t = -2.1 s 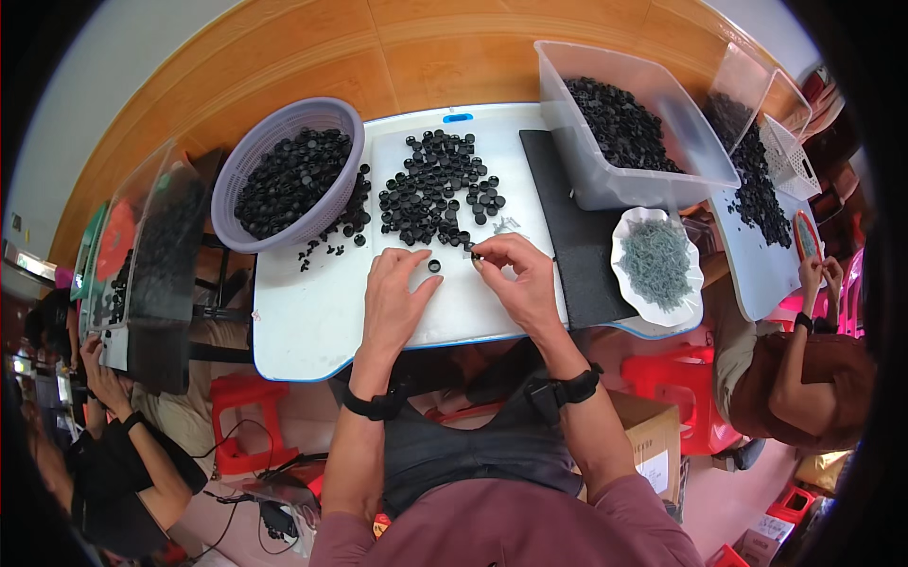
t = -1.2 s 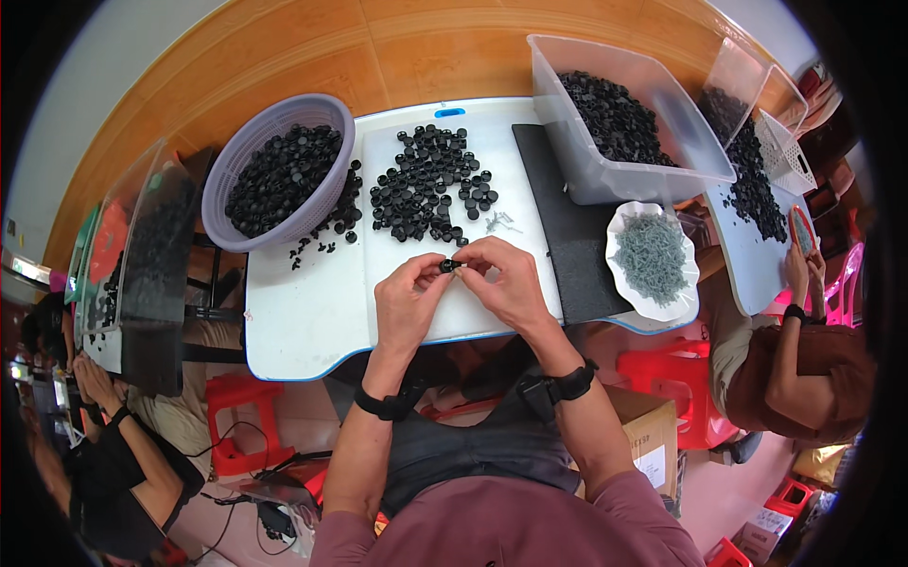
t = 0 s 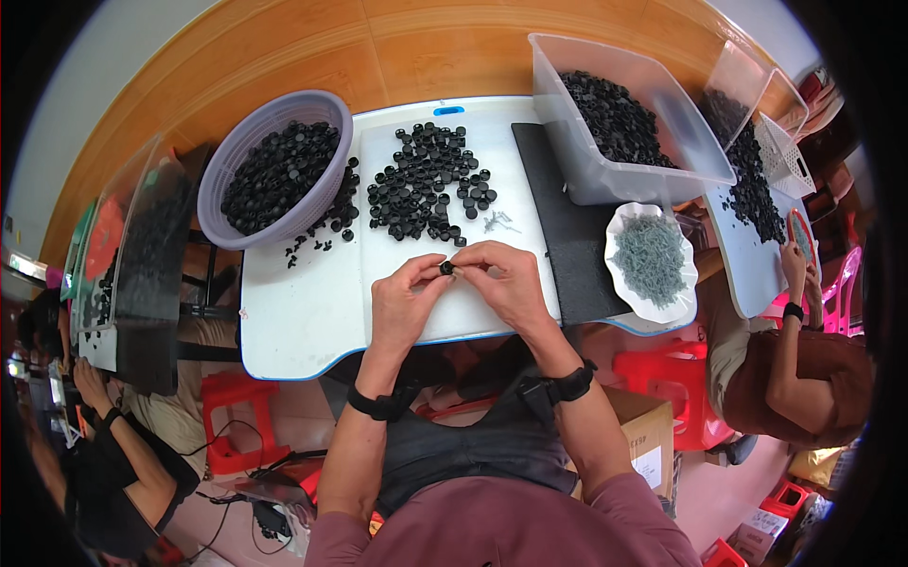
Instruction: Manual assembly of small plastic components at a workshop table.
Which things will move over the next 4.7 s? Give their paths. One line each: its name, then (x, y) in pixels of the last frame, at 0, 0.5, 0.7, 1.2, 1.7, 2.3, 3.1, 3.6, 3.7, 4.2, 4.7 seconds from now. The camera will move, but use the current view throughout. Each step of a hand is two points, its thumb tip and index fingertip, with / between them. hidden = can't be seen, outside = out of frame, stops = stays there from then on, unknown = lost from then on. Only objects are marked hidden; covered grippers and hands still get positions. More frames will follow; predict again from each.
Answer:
black round plastic cap: (445, 268) (450, 269) (448, 270) (447, 271) (445, 272) (438, 268) (443, 274) (441, 274) (441, 272) (428, 265) hidden
left hand: (444, 279)/(439, 259) (451, 280)/(444, 262) (450, 281)/(442, 263) (451, 282)/(441, 266) (447, 283)/(441, 263) (445, 277)/(444, 265) (450, 283)/(447, 266) (448, 282)/(446, 267) (448, 280)/(447, 267) (429, 273)/(427, 258) (369, 219)/(366, 209)
right hand: (460, 268)/(456, 259) (466, 270)/(459, 263) (466, 270)/(459, 264) (465, 271)/(458, 267) (458, 277)/(453, 272) (457, 277)/(448, 268) (456, 274)/(455, 266) (457, 274)/(455, 268) (457, 273)/(454, 267) (480, 262)/(481, 258) (502, 235)/(503, 233)

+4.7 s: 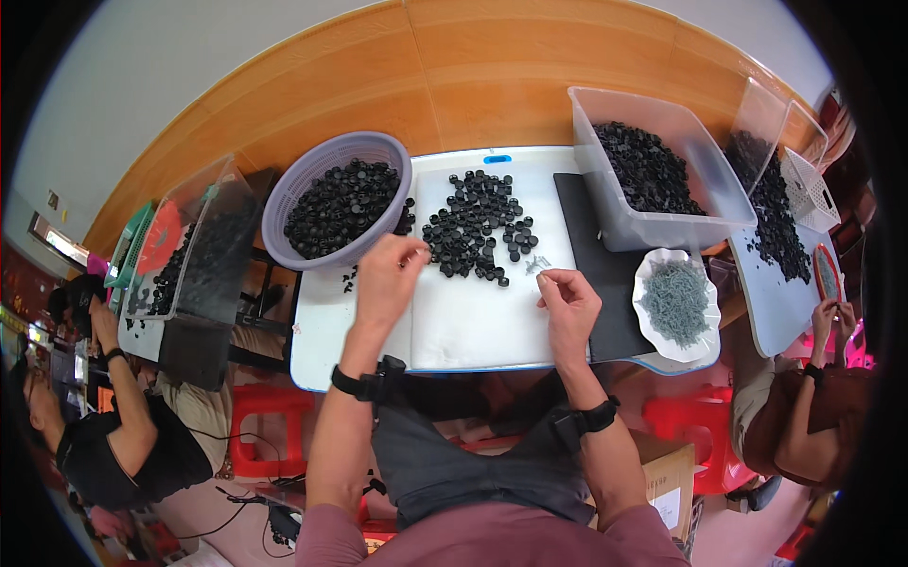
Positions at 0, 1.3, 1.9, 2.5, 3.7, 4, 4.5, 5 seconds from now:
small black plastic insert: hidden (475, 298) (477, 299) (479, 305) (479, 308) (484, 302) (486, 305) (500, 295)
thin grey plastic pin: hidden hidden (551, 267) (486, 298) hidden hidden hidden (492, 295)
left hand: (422, 256)/(420, 247) (477, 308)/(471, 298) (482, 309)/(477, 295) (484, 312)/(479, 296) (485, 317)/(482, 302) (480, 309)/(477, 298) (478, 309)/(482, 300) (466, 295)/(465, 279)
right hand: (541, 277)/(542, 276) (568, 263)/(566, 259) (557, 274)/(552, 266) (488, 300)/(490, 295) (487, 309)/(484, 299) (492, 309)/(487, 293) (490, 313)/(488, 297) (499, 302)/(500, 290)

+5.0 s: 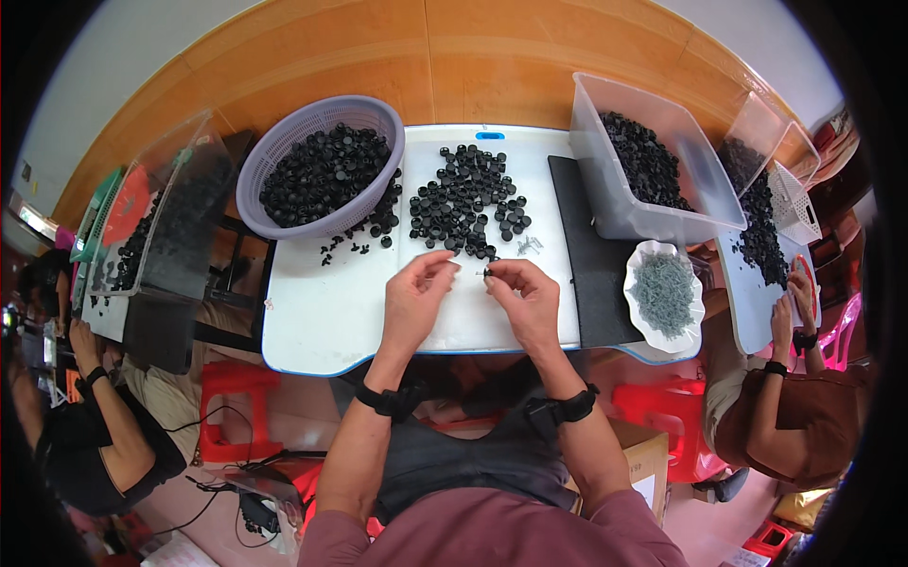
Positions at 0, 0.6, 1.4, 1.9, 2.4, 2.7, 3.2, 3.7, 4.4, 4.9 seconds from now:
small black plastic insert: (488, 274) (487, 268) (477, 279) (471, 285) hidden hidden hidden hidden hidden hidden
black round plastic cap: hidden (431, 241) (458, 282) (461, 285) (463, 285) (464, 287) (463, 288) stops
left hand: (453, 272)/(451, 255) (438, 249)/(430, 234) (462, 291)/(454, 274) (465, 295)/(457, 277) (466, 294)/(459, 277) (466, 297)/(458, 279) (466, 298)/(457, 282) (464, 299)/(455, 286) stops
right hand: (487, 282)/(489, 269) (486, 278)/(489, 266) (481, 286)/(480, 272) (473, 291)/(472, 278) (475, 289)/(473, 280) (477, 290)/(474, 281) (476, 292)/(474, 281) (477, 293)/(472, 286) (471, 298)/(468, 293) (470, 301)/(468, 292)

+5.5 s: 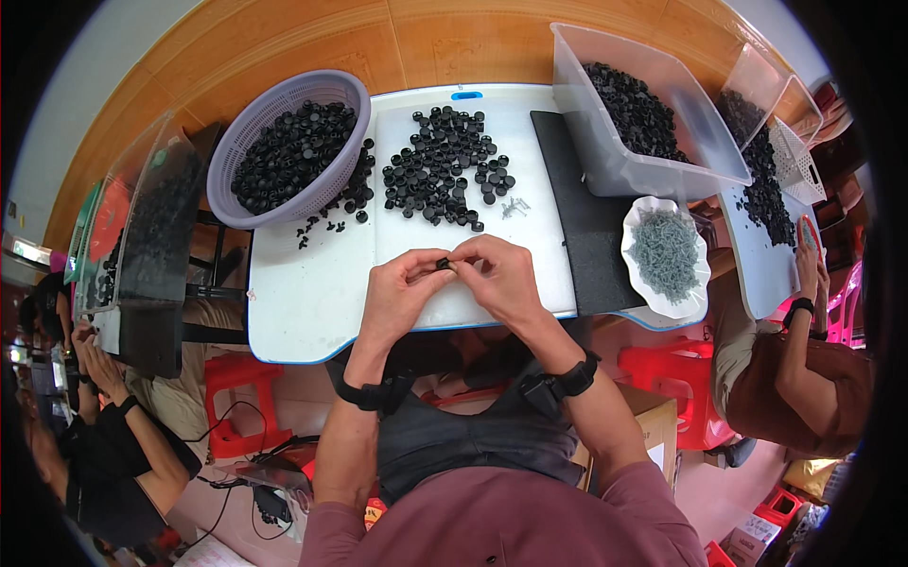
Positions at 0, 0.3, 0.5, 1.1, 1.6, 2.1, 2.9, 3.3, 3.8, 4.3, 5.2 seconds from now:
black round plastic cap: (443, 264) (442, 262) (443, 264) (410, 250) hidden hidden hidden hidden hidden hidden hidden
small black plastic insert: hidden hidden hidden hidden hidden hidden hidden hidden (434, 229) (440, 239) (439, 248)
left hand: (447, 271)/(447, 255) (446, 273)/(446, 256) (448, 271)/(447, 256) (412, 255)/(409, 239) (282, 134)/(282, 120) (365, 206)/(379, 237) (440, 233)/(432, 212) (445, 225)/(440, 220) (434, 238)/(429, 237) (442, 249)/(436, 237) (446, 255)/(438, 240)
right hand: (457, 262)/(455, 257) (457, 265)/(454, 258) (462, 259)/(460, 254) (467, 259)/(467, 255) (465, 251)/(464, 248) (499, 220)/(496, 219) (498, 217)/(499, 217) (499, 223)/(500, 221) (503, 215)/(504, 214) (535, 210)/(532, 206) (517, 228)/(517, 224)

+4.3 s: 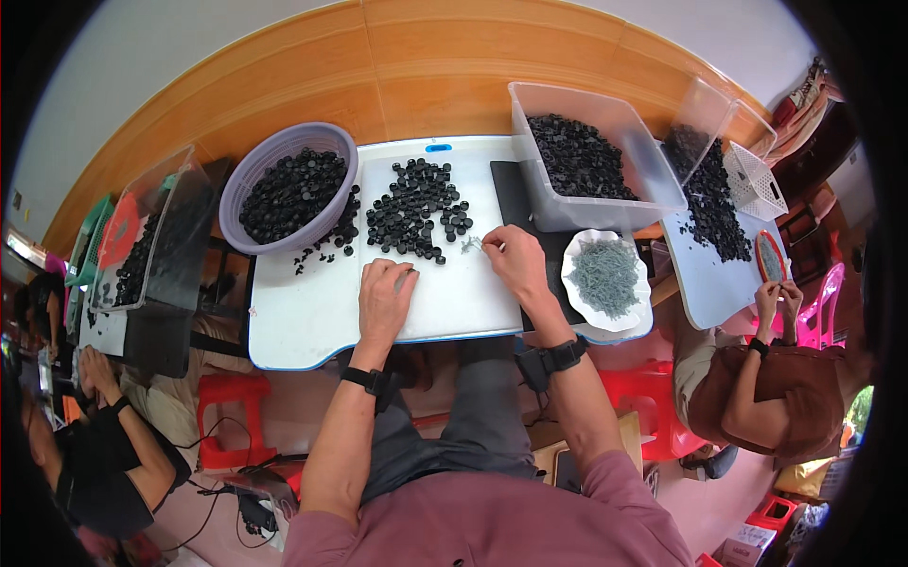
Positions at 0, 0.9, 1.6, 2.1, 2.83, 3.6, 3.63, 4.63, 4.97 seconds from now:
small black plastic insert: (413, 269) (412, 277) (421, 284) (423, 283) (417, 285) (427, 283) (428, 282) (447, 259) (444, 259)
thin grey plastic pin: hidden (473, 256) (429, 278) (427, 281) (424, 285) hidden hidden hidden hidden
left hand: (414, 278)/(409, 268) (417, 283)/(411, 270) (420, 292)/(420, 280) (422, 290)/(422, 279) (421, 288)/(418, 275) (427, 291)/(420, 279) (428, 292)/(421, 280) (416, 267)/(414, 251) (418, 260)/(414, 242)
right hand: (492, 245)/(490, 242) (477, 261)/(477, 258) (434, 283)/(434, 274) (430, 283)/(431, 277) (428, 285)/(428, 282) (430, 287)/(427, 279) (431, 288)/(428, 280) (445, 266)/(444, 259) unknown

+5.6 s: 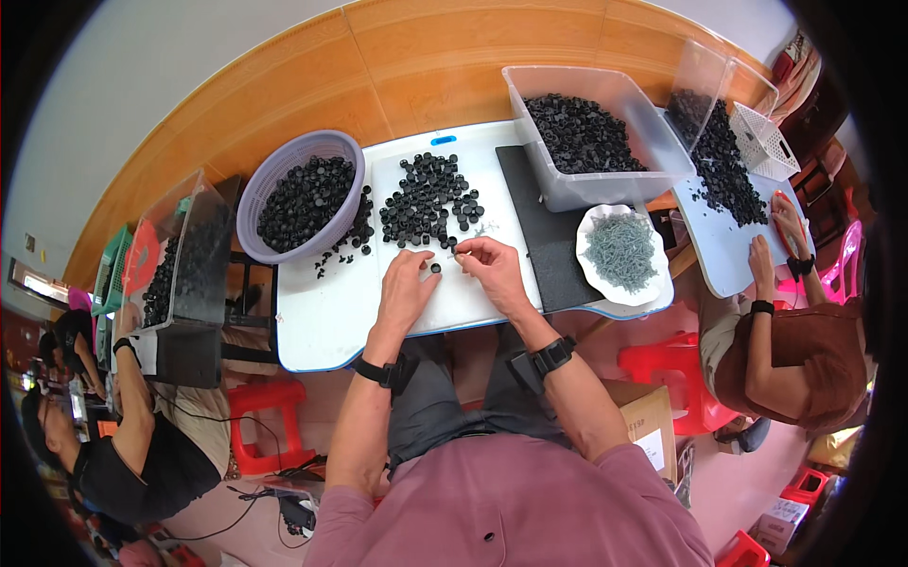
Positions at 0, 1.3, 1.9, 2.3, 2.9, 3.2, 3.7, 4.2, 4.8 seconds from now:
right hand: (457, 258)/(455, 251) (451, 271)/(452, 263) (453, 270)/(450, 263) stops

